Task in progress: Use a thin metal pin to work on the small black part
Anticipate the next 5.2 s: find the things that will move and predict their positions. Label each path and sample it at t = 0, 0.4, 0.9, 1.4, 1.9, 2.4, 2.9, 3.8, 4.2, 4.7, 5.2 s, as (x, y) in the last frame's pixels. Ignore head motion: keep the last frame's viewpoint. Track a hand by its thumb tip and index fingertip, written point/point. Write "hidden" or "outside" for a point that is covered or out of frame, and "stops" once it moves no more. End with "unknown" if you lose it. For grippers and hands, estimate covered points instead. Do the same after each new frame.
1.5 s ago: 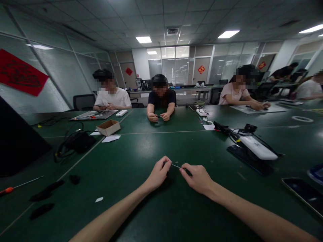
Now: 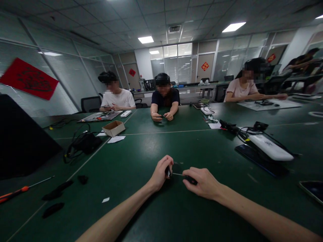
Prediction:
thin metal screwdriver with black handle: (185, 177) (185, 177) (185, 176) (185, 177) (187, 175) (194, 161) (188, 175) (187, 174) (194, 160) (193, 163) (193, 165)
small black mouse-like body: (168, 171) (170, 171) (169, 171) (171, 171) (171, 170) (173, 173) (171, 172) (172, 172) (172, 171) (173, 166) (173, 164)
left hand: (170, 158)/(173, 164) (170, 158)/(174, 164) (170, 158)/(176, 163) (172, 159)/(177, 163) (172, 158)/(177, 158) (173, 160)/(178, 155) (170, 159)/(177, 158) (172, 159)/(177, 156) (172, 159)/(176, 155) (174, 161)/(176, 157) (178, 166)/(178, 157)
right hand: (187, 181)/(184, 176) (187, 181)/(184, 178) (187, 179)/(185, 177) (187, 180)/(185, 178) (187, 178)/(187, 177) (193, 162)/(189, 163) (189, 178)/(188, 177) (188, 177)/(186, 177) (194, 161)/(192, 161) (192, 164)/(190, 165) (192, 165)/(190, 166)

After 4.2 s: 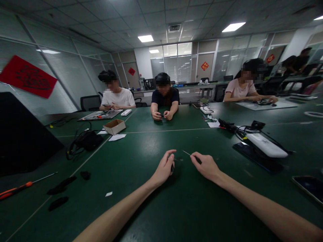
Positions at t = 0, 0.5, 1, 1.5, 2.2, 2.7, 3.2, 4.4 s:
thin metal screwdriver with black handle: (193, 157) (192, 159) (192, 161) (189, 162) (189, 164) (187, 168) (186, 168) (185, 170)
small black mouse-like body: (172, 167) (173, 162) (173, 160) (172, 161) (171, 161) (172, 164) stops
left hand: (173, 155)/(176, 152) (174, 157)/(176, 154) (178, 161)/(177, 153) (174, 157)/(175, 157) (174, 156)/(177, 160) (174, 155)/(176, 161) (175, 156)/(176, 162) (171, 155)/(174, 162)
right hand: (193, 157)/(191, 158) (191, 160)/(189, 161) (191, 161)/(190, 162) (190, 164)/(189, 164) (190, 166)/(188, 166) (189, 171)/(187, 169) (189, 171)/(186, 168) (188, 176)/(183, 170)

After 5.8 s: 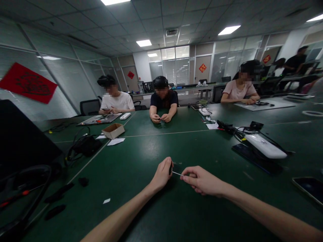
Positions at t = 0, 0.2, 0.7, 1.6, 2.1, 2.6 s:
thin metal screwdriver with black handle: (184, 175) (181, 175) (178, 175) hidden hidden (203, 153)
small black mouse-like body: (171, 169) (168, 166) (168, 165) (169, 171) (168, 167) (184, 173)
left hand: (170, 159)/(174, 167) (166, 157)/(171, 164) (165, 155)/(169, 163) (169, 158)/(172, 165) (175, 163)/(174, 169) (192, 179)/(186, 172)
right hand: (184, 176)/(182, 181) (179, 177)/(177, 182) (178, 175)/(173, 178) unknown

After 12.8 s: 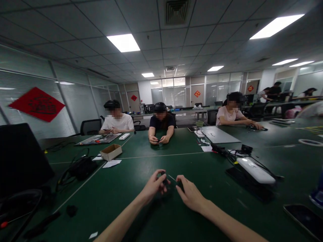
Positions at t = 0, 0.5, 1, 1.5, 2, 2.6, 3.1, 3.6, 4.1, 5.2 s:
thin metal screwdriver with black handle: (178, 182) (175, 184) (174, 189) (174, 191) (175, 191) (174, 189) (174, 188) (174, 187) (174, 187) (183, 174)
left hand: (165, 176)/(165, 175) (161, 174)/(165, 179) stops
right hand: (179, 188)/(177, 184) (176, 189)/(173, 184) (175, 192)/(171, 187) (175, 193)/(172, 189) (175, 194)/(173, 192) (175, 192)/(173, 188) (175, 191)/(174, 188) (175, 191)/(174, 189) (175, 191)/(174, 189) (181, 179)/(179, 178)

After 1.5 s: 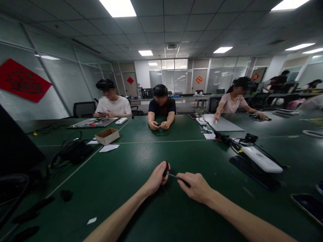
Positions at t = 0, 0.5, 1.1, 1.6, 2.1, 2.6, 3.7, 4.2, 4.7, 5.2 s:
thin metal screwdriver with black handle: (180, 179) (180, 179) (180, 177) (180, 176) (180, 175) (180, 175) (189, 162) (180, 174) stops
right hand: (182, 182)/(177, 177) (181, 182)/(178, 180) (181, 180)/(178, 176) (181, 179)/(179, 175) (181, 179)/(179, 176) (181, 179)/(180, 176) (188, 167)/(184, 165) (182, 178)/(179, 176) stops

